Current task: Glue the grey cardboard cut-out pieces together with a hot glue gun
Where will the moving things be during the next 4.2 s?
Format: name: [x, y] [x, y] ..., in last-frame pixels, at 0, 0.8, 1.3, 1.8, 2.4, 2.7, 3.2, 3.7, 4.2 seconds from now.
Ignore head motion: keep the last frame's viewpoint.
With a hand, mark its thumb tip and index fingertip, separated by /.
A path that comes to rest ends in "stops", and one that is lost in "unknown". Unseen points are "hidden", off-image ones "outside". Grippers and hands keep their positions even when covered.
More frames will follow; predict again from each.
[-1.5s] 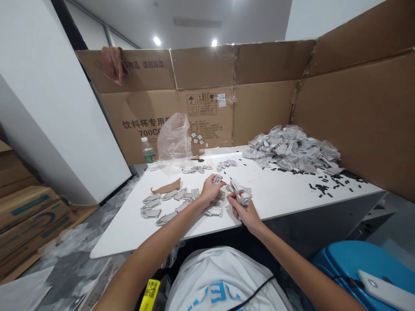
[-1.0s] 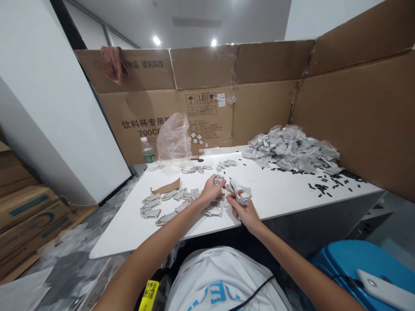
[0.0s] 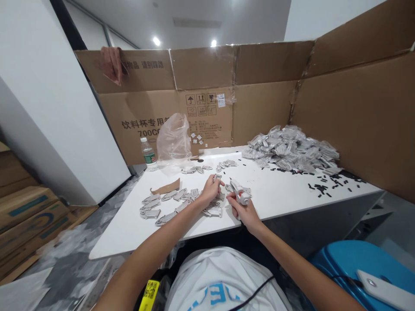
white hot glue gun: [240, 196] [238, 195] [238, 194] [239, 195] [240, 193] [245, 197] [243, 195] [243, 196] [252, 201]
grey cardboard cut-out piece: [217, 177] [222, 179] [222, 179] [223, 180] [230, 173] [241, 182] [232, 186] [222, 191] [213, 174]
left hand: [220, 181]/[220, 181] [228, 179]/[226, 178] [228, 180]/[226, 178] [228, 180]/[226, 178] [221, 177]/[229, 176] [232, 183]/[238, 190] unknown

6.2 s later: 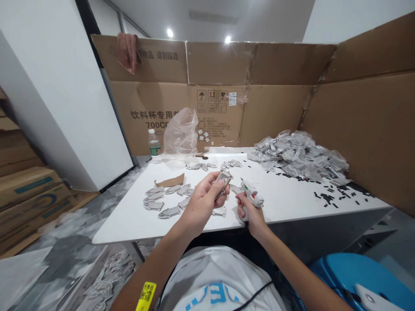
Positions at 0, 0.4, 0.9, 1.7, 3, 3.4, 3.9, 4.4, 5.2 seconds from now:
left hand: [231, 179]/[228, 182] [234, 180]/[227, 183] [229, 177]/[226, 182] [228, 184]/[225, 181] [225, 184]/[219, 187] [223, 182]/[218, 186] [227, 183]/[219, 187] [224, 183]/[220, 184] [224, 180]/[217, 185]

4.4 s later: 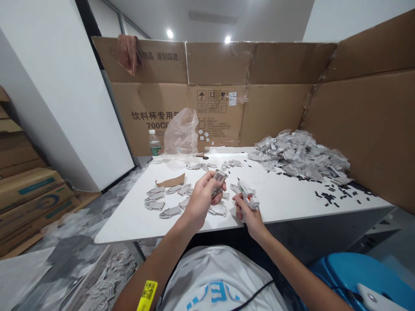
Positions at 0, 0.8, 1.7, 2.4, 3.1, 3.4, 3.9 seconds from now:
grey cardboard cut-out piece: [219, 180] [219, 177] [220, 179] [220, 179] [225, 189] stops
left hand: [223, 183]/[220, 184] [224, 180]/[217, 185] [226, 180]/[218, 187] [224, 181]/[218, 187] [238, 195]/[233, 194] [239, 196]/[231, 195] [239, 195]/[228, 196]

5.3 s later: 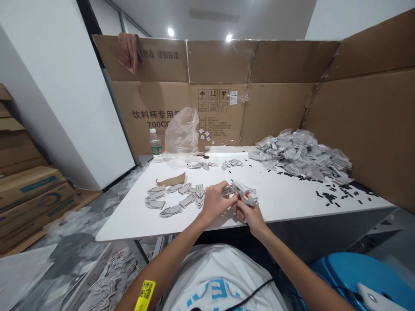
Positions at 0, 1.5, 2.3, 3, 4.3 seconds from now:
grey cardboard cut-out piece: [228, 190] [227, 191] [224, 182] stops
left hand: [235, 194]/[229, 197] [235, 194]/[229, 196] [228, 181]/[228, 184] stops

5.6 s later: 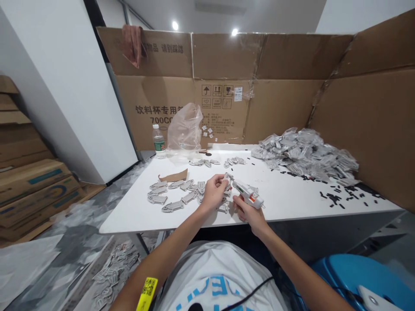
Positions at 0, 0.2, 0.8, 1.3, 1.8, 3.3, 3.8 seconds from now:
white hot glue gun: hidden [247, 194] [247, 194] [248, 194] [248, 194] [260, 193] [269, 192]
grey cardboard cut-out piece: [228, 180] [227, 180] [227, 179] [226, 177] [225, 177] [215, 189] hidden
left hand: [230, 180]/[229, 178] [230, 180]/[229, 178] [229, 180]/[229, 178] [228, 178]/[228, 177] [225, 179]/[228, 176] [219, 194]/[220, 188] [239, 199]/[240, 189]

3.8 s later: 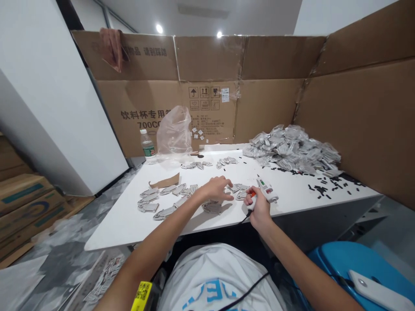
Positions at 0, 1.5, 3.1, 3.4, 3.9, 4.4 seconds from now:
white hot glue gun: [261, 191] [254, 189] [248, 190] stops
left hand: [233, 200]/[234, 190] [250, 235]/[248, 229] unknown
right hand: [251, 186]/[253, 191] [242, 184]/[242, 194] [236, 189]/[238, 197] [236, 189]/[239, 196] stops

